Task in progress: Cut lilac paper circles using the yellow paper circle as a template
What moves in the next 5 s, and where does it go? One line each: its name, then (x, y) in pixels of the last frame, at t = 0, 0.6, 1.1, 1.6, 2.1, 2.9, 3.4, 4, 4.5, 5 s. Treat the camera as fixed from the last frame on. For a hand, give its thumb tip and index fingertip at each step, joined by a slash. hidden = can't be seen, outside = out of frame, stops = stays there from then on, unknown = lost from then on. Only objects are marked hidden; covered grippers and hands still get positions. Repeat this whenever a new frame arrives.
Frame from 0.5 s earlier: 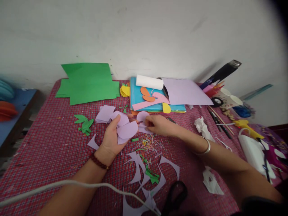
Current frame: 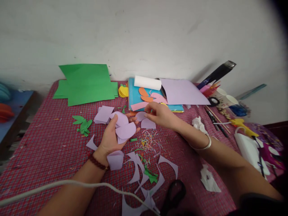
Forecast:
bunch of rounded lilac paper cutouts: (123, 127) (122, 127) (123, 128) (125, 128) (125, 124) (108, 139) (55, 199) (60, 199) stops
rounded lilac paper piece: (148, 123) (137, 112) (126, 128) hidden hidden hidden hidden hidden hidden hidden
rounded lilac paper piece: (141, 116) (141, 117) (141, 118) (127, 118) (127, 118) hidden hidden hidden hidden hidden
lilac paper square: (104, 114) (104, 114) (104, 114) (104, 114) (104, 114) (104, 114) (104, 114) (104, 114) (119, 120) (143, 130)
left hand: (117, 115)/(129, 116) (113, 114)/(126, 112) (115, 114)/(129, 114) (123, 117)/(127, 112) (119, 115)/(130, 115) (117, 139)/(119, 130) (67, 200)/(65, 180) (111, 117)/(103, 111) unknown
right hand: (145, 117)/(146, 115) (145, 110)/(145, 111) (143, 118)/(145, 120) (131, 129)/(128, 126) (121, 151)/(119, 152) (189, 148)/(190, 152) (177, 148)/(175, 150) (166, 145)/(165, 148) (167, 146)/(166, 149) (168, 140)/(170, 147)

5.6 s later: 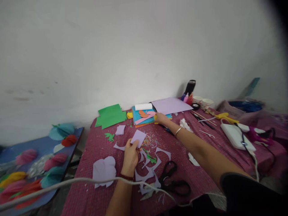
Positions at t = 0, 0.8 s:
yellow paper template: (156, 118) (151, 133)
left hand: (139, 141)/(134, 141) (134, 139)/(135, 147)
right hand: (153, 118)/(154, 116) (151, 133)/(154, 133)

